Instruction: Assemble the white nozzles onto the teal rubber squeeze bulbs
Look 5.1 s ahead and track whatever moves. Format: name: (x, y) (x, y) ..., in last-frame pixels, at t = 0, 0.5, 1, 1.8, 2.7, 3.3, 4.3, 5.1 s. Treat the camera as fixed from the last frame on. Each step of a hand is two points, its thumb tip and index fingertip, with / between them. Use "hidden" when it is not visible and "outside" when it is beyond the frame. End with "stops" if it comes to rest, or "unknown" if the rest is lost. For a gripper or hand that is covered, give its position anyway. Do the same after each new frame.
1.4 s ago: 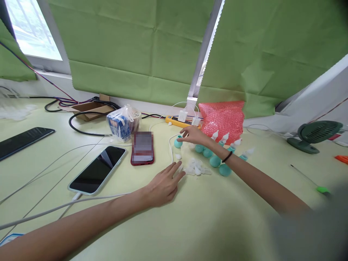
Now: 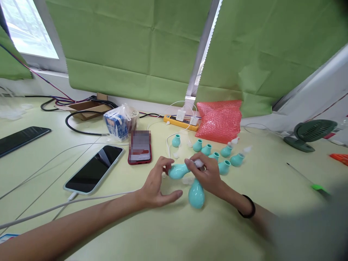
teal rubber squeeze bulb: (178, 171) (172, 180) (170, 178) (168, 172) (205, 172) (195, 240) (189, 196) (189, 193)
teal rubber squeeze bulb: (196, 194) (203, 204) (210, 203) (213, 199) (230, 197) (228, 234) (207, 226) (209, 221)
white pointed nozzle: (198, 164) (186, 172) (186, 170) (184, 166) hidden hidden hidden hidden
left hand: (180, 193)/(177, 167) (179, 182)/(180, 176) (181, 176)/(178, 175) (177, 171)/(176, 167) (182, 218)/(168, 219) (170, 161)/(171, 175) (179, 179)/(183, 174) (177, 174)/(179, 175)
right hand: (187, 160)/(191, 166) (189, 164)/(190, 170) (189, 157)/(194, 177) (184, 163)/(182, 165) (197, 153)/(198, 168) (173, 243)/(155, 211) (187, 172)/(180, 186) (184, 168)/(179, 184)

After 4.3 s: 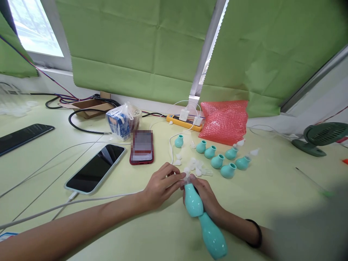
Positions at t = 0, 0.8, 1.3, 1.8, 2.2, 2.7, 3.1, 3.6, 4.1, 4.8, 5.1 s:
teal rubber squeeze bulb: (193, 201) (193, 197) (195, 189) (190, 210) (189, 214) (186, 206) (185, 207) (186, 210) (189, 207) (212, 142) (203, 140)
teal rubber squeeze bulb: (213, 236) (215, 230) (209, 224) (212, 239) (211, 239) (207, 242) (206, 243) (206, 246) (206, 245) (239, 178) (227, 162)
left hand: (182, 182)/(187, 177) (180, 177)/(182, 177) (176, 171)/(176, 173) (174, 168)/(177, 167) (186, 185)/(172, 195) (185, 184)/(169, 191) (184, 186)/(169, 193) (181, 188)/(165, 191) (180, 180)/(175, 176) (175, 182)/(184, 177) (174, 182)/(184, 177)
right hand: (192, 175)/(183, 189) (189, 171)/(183, 187) (197, 168)/(189, 181) (182, 186)/(191, 200) (178, 195)/(187, 203) (179, 204)/(186, 207) (180, 206)/(188, 211) (180, 215)/(184, 219) (182, 208)/(184, 209) (212, 136)/(210, 139) (201, 135)/(203, 135)

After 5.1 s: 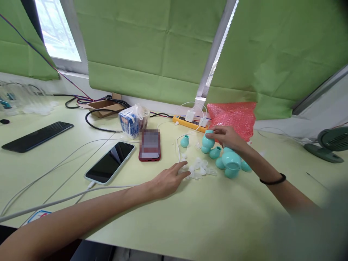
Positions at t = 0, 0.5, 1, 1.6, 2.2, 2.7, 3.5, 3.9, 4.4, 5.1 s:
teal rubber squeeze bulb: (208, 140) (200, 150) (193, 152) stops
teal rubber squeeze bulb: (231, 162) (213, 167) (198, 192) (181, 189) (175, 176) (175, 182) (174, 183) (172, 182) (177, 183) (177, 182)
white pointed nozzle: hidden hidden (212, 166) (200, 172) hidden hidden hidden hidden hidden hidden
left hand: (180, 178)/(190, 174) (181, 177)/(188, 175) (197, 192)/(197, 176) (192, 192)/(190, 192) (180, 160)/(181, 168) (179, 158)/(184, 177) (179, 160)/(184, 177) (177, 160)/(183, 177) (177, 164)/(183, 176) (177, 163)/(182, 176)
right hand: (206, 135)/(208, 136) (194, 148)/(200, 147) (198, 153)/(201, 157) (187, 160)/(201, 179) (191, 157)/(192, 152) (186, 169)/(185, 166) (187, 170)/(184, 170) (188, 170)/(184, 168) (184, 171)/(182, 169) (184, 171)/(181, 169)

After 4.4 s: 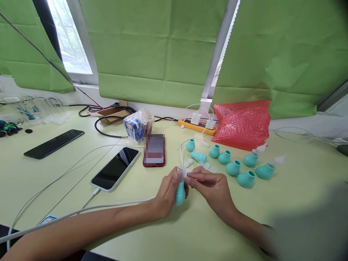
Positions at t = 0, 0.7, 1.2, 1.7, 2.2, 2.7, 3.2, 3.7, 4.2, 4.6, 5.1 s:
right hand: (187, 179)/(185, 177) (187, 179)/(184, 177) (187, 179)/(185, 179) (189, 179)/(187, 181) (190, 181)/(190, 183) (191, 181)/(192, 181) (188, 178)/(186, 177) (190, 180)/(190, 182) (190, 179)/(190, 176) (189, 178)/(187, 178) (191, 181)/(191, 183)

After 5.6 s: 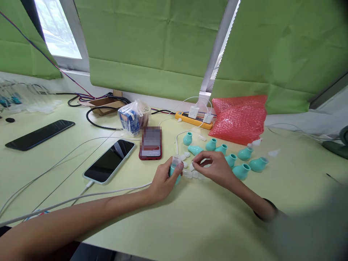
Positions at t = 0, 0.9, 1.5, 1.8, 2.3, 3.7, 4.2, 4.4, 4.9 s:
teal rubber squeeze bulb: (175, 173) (182, 194) (184, 192) (180, 175) (185, 169) (190, 158) stops
teal rubber squeeze bulb: (245, 153) (245, 153) (245, 153) (245, 153) (245, 153) (204, 200) (184, 193) (191, 193) (190, 202)
white pointed nozzle: (256, 142) (256, 142) (256, 142) (256, 142) hidden hidden (209, 161) (204, 162) hidden
left hand: (182, 164)/(183, 173) (189, 198)/(186, 203) (196, 198)/(192, 193) (187, 178)/(185, 172) (185, 174)/(188, 168) (219, 222)/(219, 185) (191, 175)/(196, 185) (196, 178)/(195, 180) (201, 193)/(188, 183)
right hand: (194, 163)/(194, 165) (186, 187)/(197, 198) (201, 150)/(214, 159) (197, 155)/(197, 150) (226, 142)/(225, 136) (226, 190)/(237, 205) (200, 158)/(202, 162) (199, 161)/(200, 156) (197, 187)/(195, 179)

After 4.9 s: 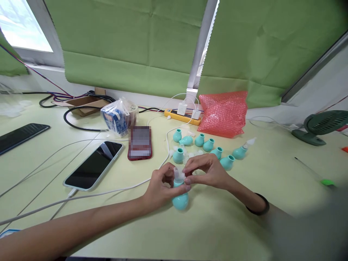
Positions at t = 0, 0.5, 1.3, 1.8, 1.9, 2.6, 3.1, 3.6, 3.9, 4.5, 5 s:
teal rubber squeeze bulb: (180, 198) (181, 200) (180, 200) (178, 188) (178, 185) (180, 191) (182, 176) (182, 169) (185, 170) stops
teal rubber squeeze bulb: (240, 153) (240, 153) (240, 153) (240, 153) (240, 153) (240, 153) (240, 153) (240, 153) (240, 153) (204, 211) (213, 204)
white pointed nozzle: (251, 142) (251, 142) (251, 142) (251, 142) (251, 142) (251, 142) (251, 142) (251, 142) (251, 142) (182, 200) (201, 151)
left hand: (190, 188)/(177, 180) (190, 190)/(176, 182) (187, 185)/(174, 182) (184, 177)/(180, 176) (184, 176)/(182, 173) (193, 200)/(187, 190) (187, 185)/(189, 177) (177, 170)/(184, 167) (179, 174)/(186, 164) (194, 204)/(186, 195) (210, 159)/(200, 154)
right hand: (186, 183)/(183, 175) (188, 181)/(185, 177) (189, 180)/(185, 181) (199, 154)/(199, 155) (197, 155)/(197, 157) (184, 176)/(196, 186) (201, 142)/(205, 148) (224, 131)/(233, 119) (238, 144)/(256, 136) (193, 213)/(198, 217) (204, 200)/(200, 201)

